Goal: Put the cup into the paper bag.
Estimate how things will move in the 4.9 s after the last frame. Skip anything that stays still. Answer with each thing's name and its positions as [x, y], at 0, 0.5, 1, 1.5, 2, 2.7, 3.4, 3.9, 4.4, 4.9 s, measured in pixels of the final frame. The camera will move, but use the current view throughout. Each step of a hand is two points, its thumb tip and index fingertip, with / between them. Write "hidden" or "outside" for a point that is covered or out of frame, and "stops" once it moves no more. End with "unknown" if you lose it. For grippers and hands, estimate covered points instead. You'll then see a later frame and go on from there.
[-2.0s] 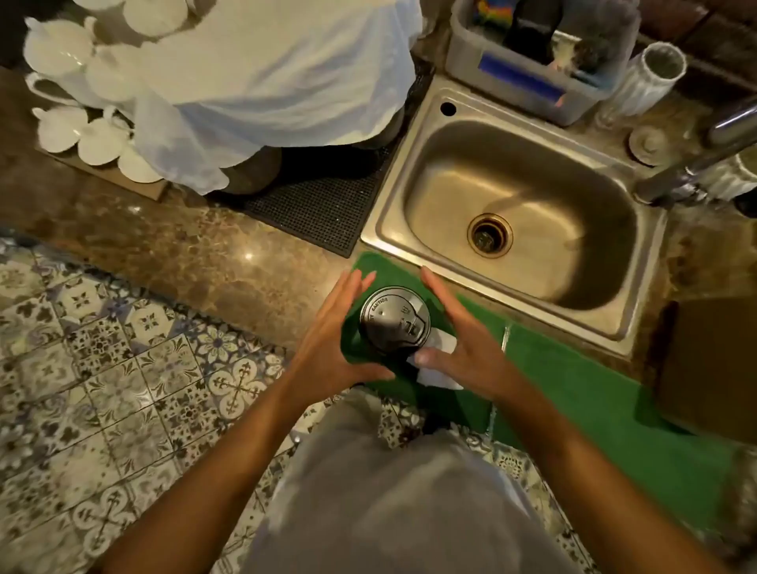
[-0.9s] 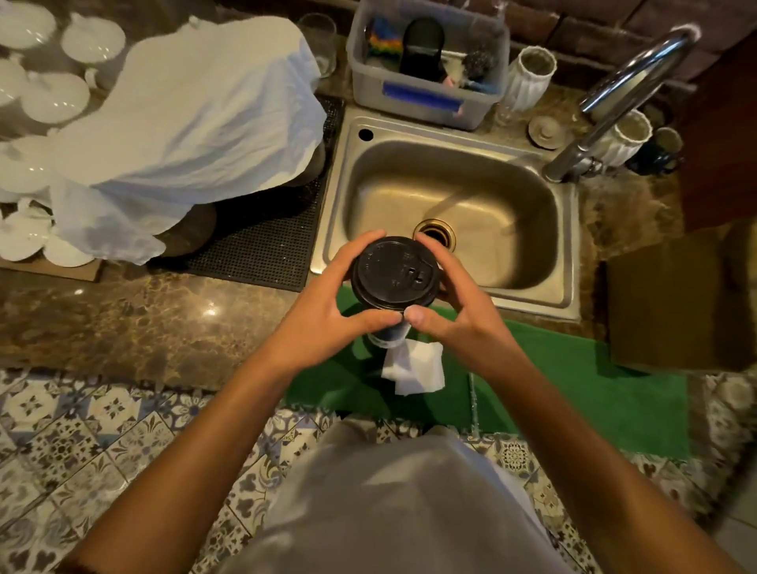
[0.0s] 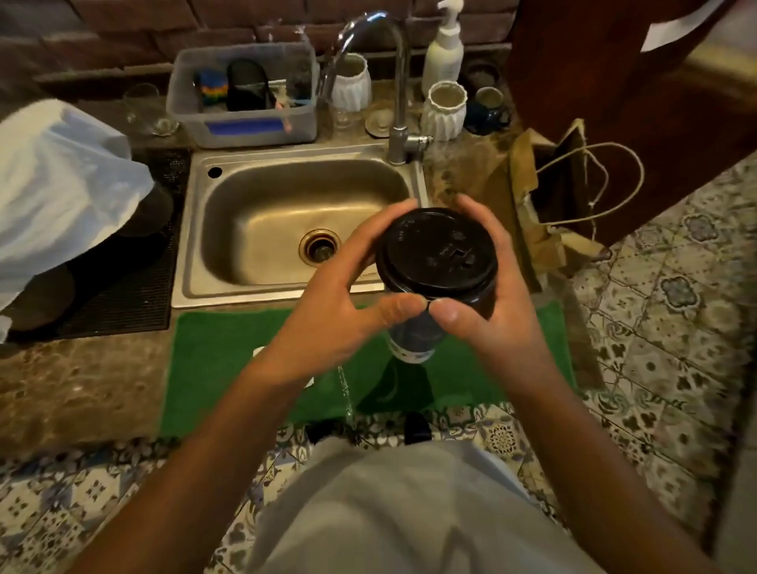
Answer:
blue paper cup with black lid: [428, 278] [570, 319] [631, 354] [622, 353] [602, 368] [494, 343] [455, 351] [440, 342] [472, 290] [472, 290]
brown paper bag: [546, 207] [546, 207] [518, 228] [482, 242] [425, 347] [424, 370] [439, 366] [446, 362] [448, 361] [466, 313]
left hand: [431, 292]/[413, 208] [555, 263]/[519, 219] [572, 194]/[534, 123] [492, 223]/[479, 171] [440, 333]/[434, 272] [384, 351]/[370, 288] [373, 351]/[366, 304] [375, 344]/[366, 303] [389, 342]/[385, 301] [412, 281]/[403, 240]
right hand: [430, 297]/[456, 201] [579, 331]/[588, 251] [634, 370]/[665, 300] [661, 348]/[642, 287] [696, 319]/[600, 281] [495, 410]/[493, 275] [475, 385]/[427, 308] [459, 366]/[408, 304] [502, 310]/[500, 259] [540, 273]/[538, 235]

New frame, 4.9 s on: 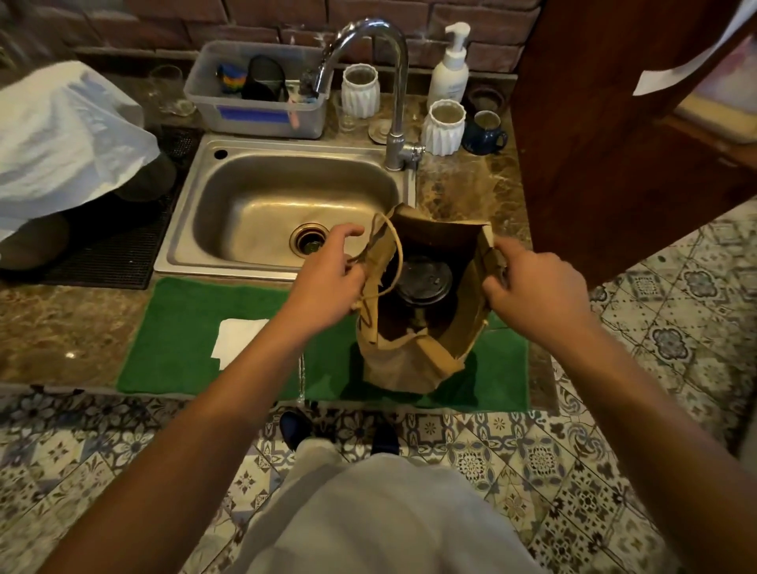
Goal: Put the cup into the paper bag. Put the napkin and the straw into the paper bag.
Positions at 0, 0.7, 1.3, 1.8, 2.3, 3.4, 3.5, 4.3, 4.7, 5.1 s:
white napkin: [238, 340] [238, 340] [238, 340] [230, 338] [252, 345] [219, 328] [225, 329] [284, 310] [379, 326] [510, 243]
wrapped black straw: [302, 376] [302, 376] [302, 376] [302, 376] [302, 376] [287, 332] [269, 326] [308, 270] [447, 303] [593, 257]
left hand: [365, 263]/[363, 224] [300, 285]/[298, 250] [204, 336]/[179, 304] [229, 353]/[206, 312] [250, 349]/[245, 333] [220, 335]/[215, 300] [210, 327]/[200, 286] [264, 282]/[261, 233] [349, 291]/[365, 305] [430, 323]/[403, 266]
right hand: [486, 272]/[491, 238] [333, 247]/[339, 181] [228, 339]/[240, 294] [262, 353]/[277, 316] [289, 339]/[295, 310] [291, 324]/[297, 335] [279, 311]/[280, 322] [300, 281]/[296, 288] [424, 298]/[408, 294] [567, 236]/[560, 229]

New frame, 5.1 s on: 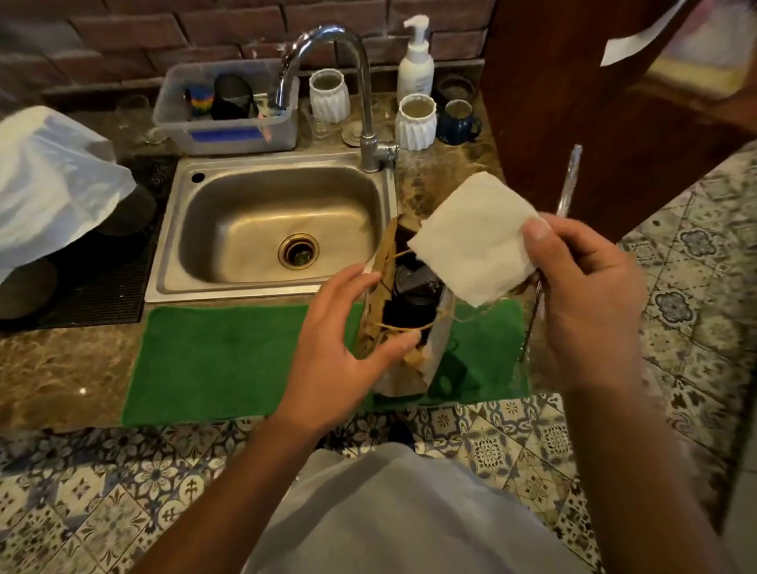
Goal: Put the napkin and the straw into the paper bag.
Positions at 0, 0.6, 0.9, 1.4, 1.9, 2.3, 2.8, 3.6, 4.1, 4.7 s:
brown paper bag: [406, 314] [414, 332] [406, 325] [401, 314] [397, 312] [394, 318] [390, 318] [390, 317] [396, 314] [392, 311]
white napkin: [477, 239] [439, 248] [397, 293] [403, 307] [387, 337] hidden hidden hidden hidden hidden
wrapped black straw: [551, 249] [519, 274] [430, 258] [400, 284] [398, 279] [417, 249] [398, 216] [385, 260] hidden hidden
left hand: [410, 328]/[379, 272] [375, 307]/[368, 242] [361, 308]/[357, 244] [333, 303]/[325, 243] [336, 306]/[329, 247] [342, 309]/[337, 248] [346, 309]/[343, 246] [348, 310]/[348, 248] [346, 311]/[347, 252] [346, 306]/[343, 254]
right hand: [532, 226]/[523, 221] [477, 240]/[471, 219] [407, 288]/[397, 272] [415, 310]/[401, 303] [403, 318]/[403, 304] [425, 258]/[431, 169] [407, 236]/[400, 230] [390, 284]/[387, 272] [432, 248]/[427, 253] [415, 305]/[422, 333]

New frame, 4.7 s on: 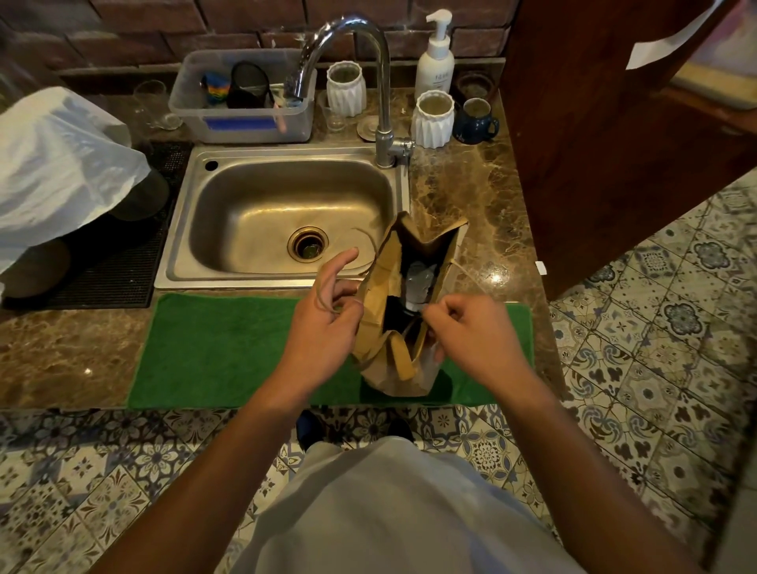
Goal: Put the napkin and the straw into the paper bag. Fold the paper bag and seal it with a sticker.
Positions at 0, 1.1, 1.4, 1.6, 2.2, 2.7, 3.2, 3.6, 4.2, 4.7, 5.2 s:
brown paper bag: [405, 310] [389, 320] [395, 320] [393, 322] [377, 341] [382, 350] [380, 359] [377, 366] [381, 377] [387, 360] [391, 358]
left hand: [358, 303]/[357, 250] [336, 313]/[340, 282] [326, 309]/[341, 279] [321, 310]/[337, 279] [312, 307]/[318, 299] [348, 324]/[355, 310] [353, 334]/[355, 323] [355, 342]/[355, 336] [376, 343]/[369, 344] [340, 341]/[341, 330] [338, 338]/[348, 331]
right hand: [427, 305]/[433, 334] [441, 295]/[433, 276] [439, 299]/[450, 230] [441, 286]/[441, 252] [443, 307]/[427, 300] [444, 313]/[431, 311] [400, 300]/[392, 288] [376, 327]/[375, 321] [369, 342]/[374, 335] [403, 328]/[409, 324] [427, 327]/[434, 315]

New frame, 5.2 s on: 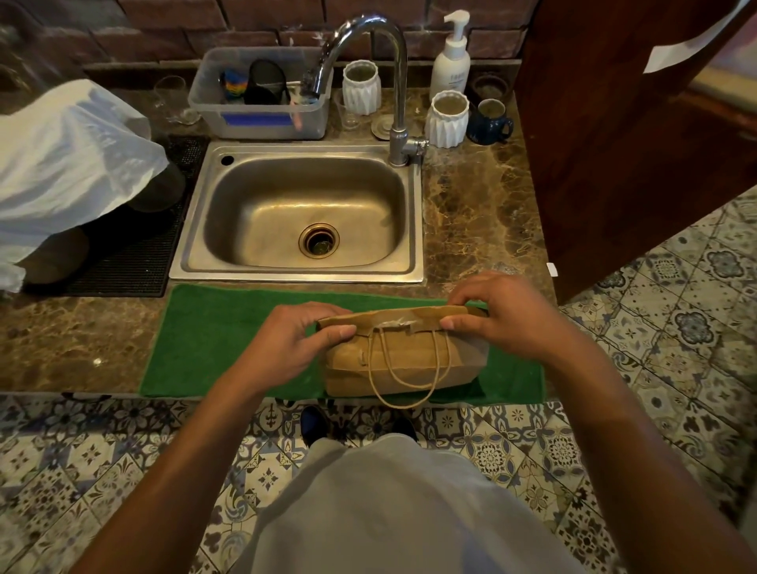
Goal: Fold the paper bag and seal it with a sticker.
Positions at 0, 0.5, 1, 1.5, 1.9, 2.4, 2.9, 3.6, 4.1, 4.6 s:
brown paper bag: [402, 352] [390, 348] [391, 347] [415, 332] [400, 336] [407, 319] [403, 314] [408, 306] [410, 305] [405, 315]
small white sticker: [552, 270] [552, 270] [552, 270] [552, 270] [552, 270] [552, 270] [552, 270] [556, 266] [557, 262] [522, 215]
left hand: [351, 330]/[360, 323] [350, 324]/[354, 318] [342, 324]/[348, 316] [372, 329]/[372, 324] [381, 317]/[383, 313] [372, 297]/[372, 294] [363, 299]/[362, 301] [365, 287]/[370, 288] [373, 283]/[376, 285] [372, 290]/[374, 292]
right hand: [439, 322]/[445, 310] [398, 320]/[399, 307] [444, 321]/[445, 309] [448, 322]/[452, 314] [407, 306]/[409, 297] [463, 249]/[465, 239] [564, 263]/[565, 274] [552, 272]/[552, 274] [557, 271]/[557, 269] [514, 234]/[514, 224]

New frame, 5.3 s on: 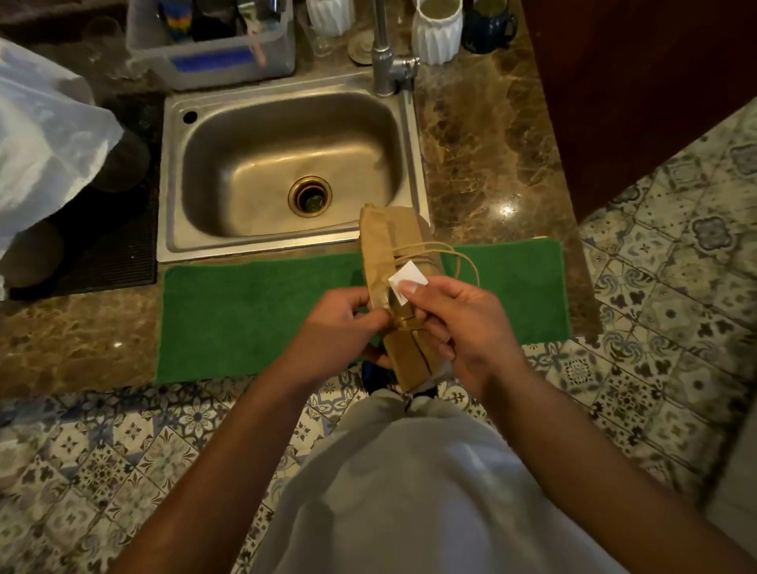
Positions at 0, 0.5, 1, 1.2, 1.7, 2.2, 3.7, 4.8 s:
brown paper bag: [399, 290] [392, 291] [393, 281] [392, 283] [390, 279] [376, 257] [373, 248] [366, 250]
small white sticker: [407, 282] [377, 281] [392, 278] [397, 279] [394, 278] [373, 257] [357, 249] [340, 252]
left hand: [389, 311]/[402, 316] [405, 331]/[416, 329] [404, 316]/[413, 325] [398, 296]/[410, 327] [393, 292]/[404, 331] [384, 278]/[384, 319] [376, 268]/[384, 298] [365, 278]/[373, 293]
right hand: [405, 289]/[407, 294] [404, 306]/[426, 334] [402, 313]/[399, 322] [404, 318]/[402, 328] [400, 310]/[406, 314] [366, 323]/[388, 281] [348, 311]/[385, 256] [345, 325]/[376, 265]

